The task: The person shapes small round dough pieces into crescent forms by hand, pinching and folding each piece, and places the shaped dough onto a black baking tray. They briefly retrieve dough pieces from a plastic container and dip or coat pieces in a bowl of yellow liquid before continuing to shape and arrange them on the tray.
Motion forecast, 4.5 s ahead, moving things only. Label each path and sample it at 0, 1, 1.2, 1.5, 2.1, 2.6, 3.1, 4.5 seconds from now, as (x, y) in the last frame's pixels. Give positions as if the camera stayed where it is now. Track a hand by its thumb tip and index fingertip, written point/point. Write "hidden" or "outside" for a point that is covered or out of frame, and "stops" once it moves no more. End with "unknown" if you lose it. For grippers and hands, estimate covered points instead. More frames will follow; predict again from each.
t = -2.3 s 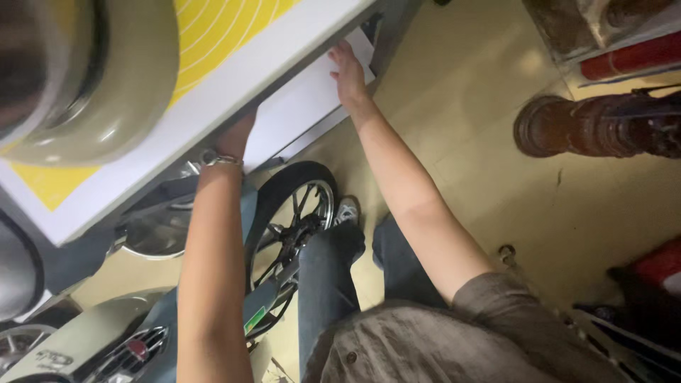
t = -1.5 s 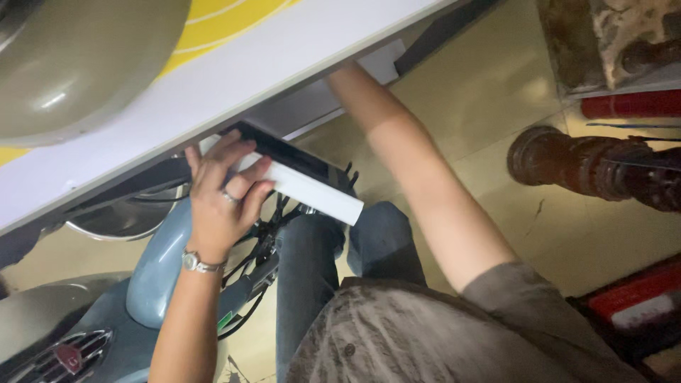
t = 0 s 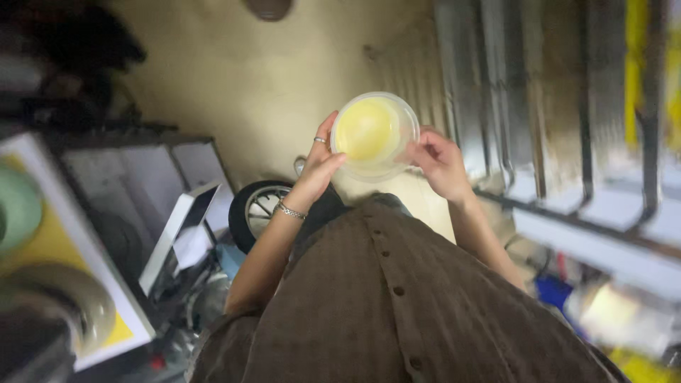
round clear plastic bowl of yellow liquid: (375, 134) outside outside outside outside outside outside outside
clear plastic sheet with dough scraps: hidden hidden hidden hidden (677, 328) (677, 328) outside outside
left hand: (347, 154)/(336, 111) outside/(661, 381) outside outside outside outside outside outside
right hand: (410, 146)/(411, 153) outside outside outside outside outside outside outside

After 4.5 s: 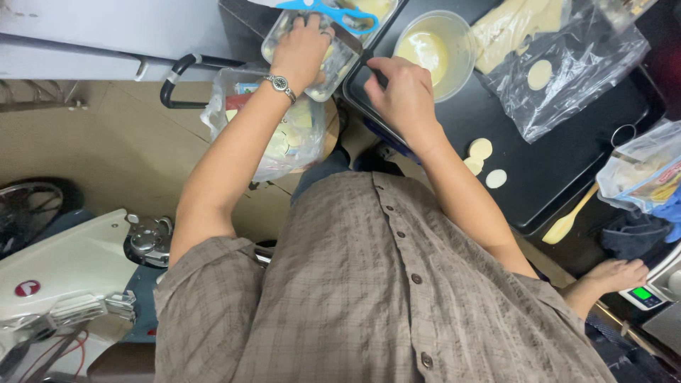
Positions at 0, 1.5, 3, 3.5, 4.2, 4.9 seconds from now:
round clear plastic bowl of yellow liquid: (434, 55) (434, 55) (444, 88) (457, 103) (442, 100) (427, 77)
offset spatula with black handle: (360, 51) (338, 62) (538, 110) (569, 134) (578, 145) (577, 143)
left hand: (315, 72)/(328, 33) (430, 63)/(445, 54) (411, 93)/(413, 73) (424, 101)/(427, 81) (409, 105)/(411, 86) (394, 93)/(393, 71)
right hand: (372, 77)/(371, 65) (351, 111)/(357, 96) (603, 146)/(590, 135) (624, 176)/(611, 163) (625, 191)/(617, 175) (626, 188)/(617, 172)

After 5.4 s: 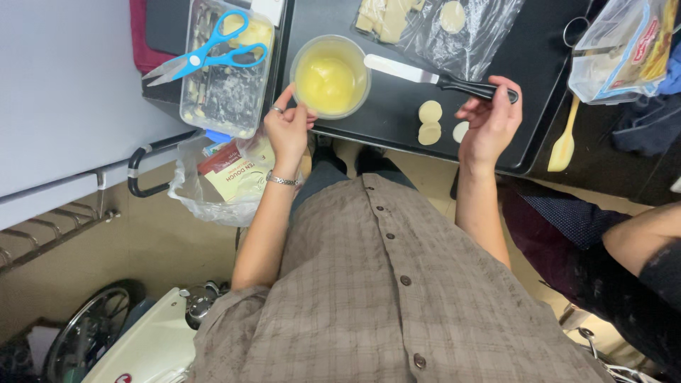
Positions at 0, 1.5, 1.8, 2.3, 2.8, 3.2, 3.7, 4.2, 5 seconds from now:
round clear plastic bowl of yellow liquid: (331, 77) (332, 60) (323, 50) (316, 26) stops
offset spatula with black handle: (438, 80) (346, 48) (326, 55) (318, 35) stops
stack of dough rounds: (429, 133) (429, 133) (429, 133) (429, 133) (433, 132) (445, 126) (496, 115) (540, 111) (540, 134)
pale yellow dough round: hidden hidden hidden hidden hidden hidden (503, 120) (513, 112) (538, 91)
left hand: (303, 101)/(294, 84) (303, 90)/(293, 70) (300, 81)/(289, 64) (282, 58)/(264, 32) (407, 126)/(412, 120) (454, 127)/(458, 110) (512, 125)/(512, 111) (559, 130)/(556, 122) (576, 156)/(576, 137)
right hand: (508, 87)/(494, 80) (371, 92)/(362, 95) (348, 100)/(342, 100) (364, 108)/(358, 98) (437, 136)/(453, 130) (462, 130)/(462, 125) (525, 113)/(523, 110) (559, 131)/(586, 108) (579, 155)/(597, 139)

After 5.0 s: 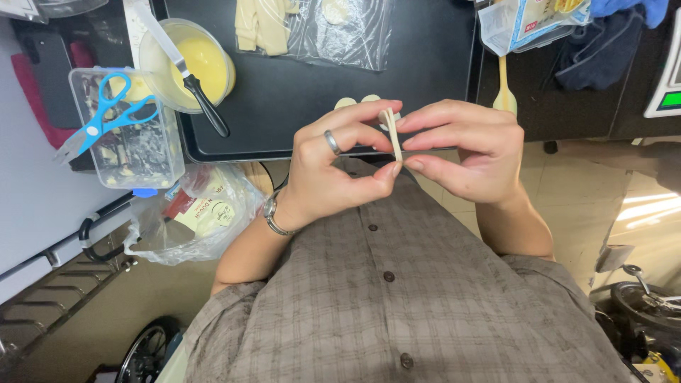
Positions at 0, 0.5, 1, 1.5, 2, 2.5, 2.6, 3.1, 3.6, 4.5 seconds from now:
stack of dough rounds: (394, 134) (393, 129) (388, 134) (362, 114) (371, 96) (401, 117) (401, 118) (403, 123) (399, 126) (393, 130)
thin dough round: hidden hidden hidden (417, 91) (400, 63) stops
left hand: (396, 166)/(385, 148) (393, 160)/(385, 139) (385, 152)/(377, 144) (341, 122)/(340, 126) (360, 111)/(357, 114) (395, 146)/(395, 135) (395, 147)/(394, 137) (401, 148)/(397, 140) (400, 150)/(394, 140) (396, 156)/(387, 151)
right hand: (406, 161)/(413, 141) (406, 148)/(407, 135) (401, 149)/(407, 142) (445, 92)/(433, 95) (427, 91)/(429, 87) (406, 138)/(410, 123) (408, 140)/(412, 125) (416, 143)/(416, 130) (414, 144)/(414, 134) (414, 147)/(408, 141)

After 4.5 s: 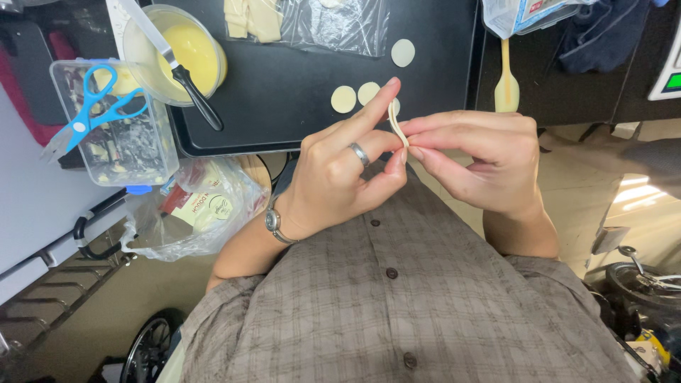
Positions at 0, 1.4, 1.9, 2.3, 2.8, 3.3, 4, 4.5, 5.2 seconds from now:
stack of dough rounds: (396, 123) (395, 121) (396, 127) (395, 127) (394, 131) (396, 142) (389, 122) (370, 107) (396, 114)
thin dough round: hidden hidden hidden hidden hidden hidden (410, 122) (455, 76) (455, 67)
left hand: (400, 152)/(390, 146) (395, 152)/(388, 145) (395, 155)/(386, 148) (393, 154)/(385, 148) (393, 155)/(383, 149) (391, 161)/(385, 154) (383, 137)/(377, 135) (367, 119)/(363, 123) (387, 133)/(387, 122)
right hand: (419, 142)/(413, 135) (407, 148)/(410, 137) (413, 149)/(411, 140) (413, 147)/(408, 138) (411, 148)/(407, 137) (410, 150)/(410, 143) (420, 121)/(424, 119) (427, 69)/(428, 52) (389, 149)/(395, 103)

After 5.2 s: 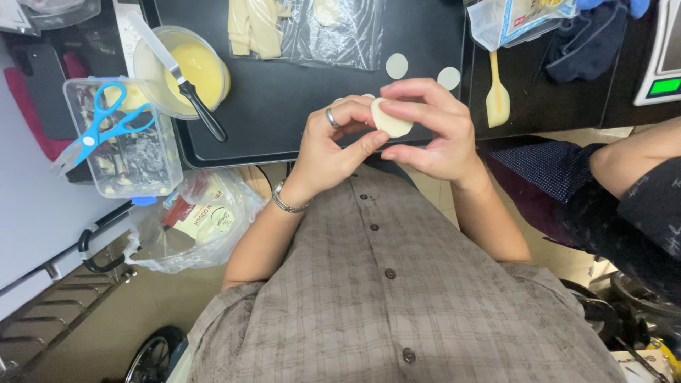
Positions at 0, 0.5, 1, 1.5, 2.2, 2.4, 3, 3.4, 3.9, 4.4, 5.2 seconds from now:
stack of dough rounds: (390, 117) (377, 118) (395, 119) (399, 108) (399, 102) stops
thin dough round: hidden (426, 68) (376, 77) stops
left hand: (383, 135)/(382, 125) (368, 129)/(364, 126) (385, 133)/(390, 122) (391, 138)/(392, 123) (395, 131)/(392, 121) (394, 134)/(391, 121) (393, 130)/(388, 122) (394, 131)/(389, 121) (395, 131)/(390, 122) (396, 130)/(392, 120) (380, 104)/(385, 97)
right hand: (385, 150)/(389, 106) (431, 63)/(430, 54) (400, 123)/(406, 111) (408, 130)/(413, 118) (411, 125)/(416, 114) (410, 125)/(413, 114) (410, 126)/(411, 114) (408, 126)/(410, 114) (411, 125)/(410, 114) (411, 122)/(411, 110) (408, 107)/(408, 100)

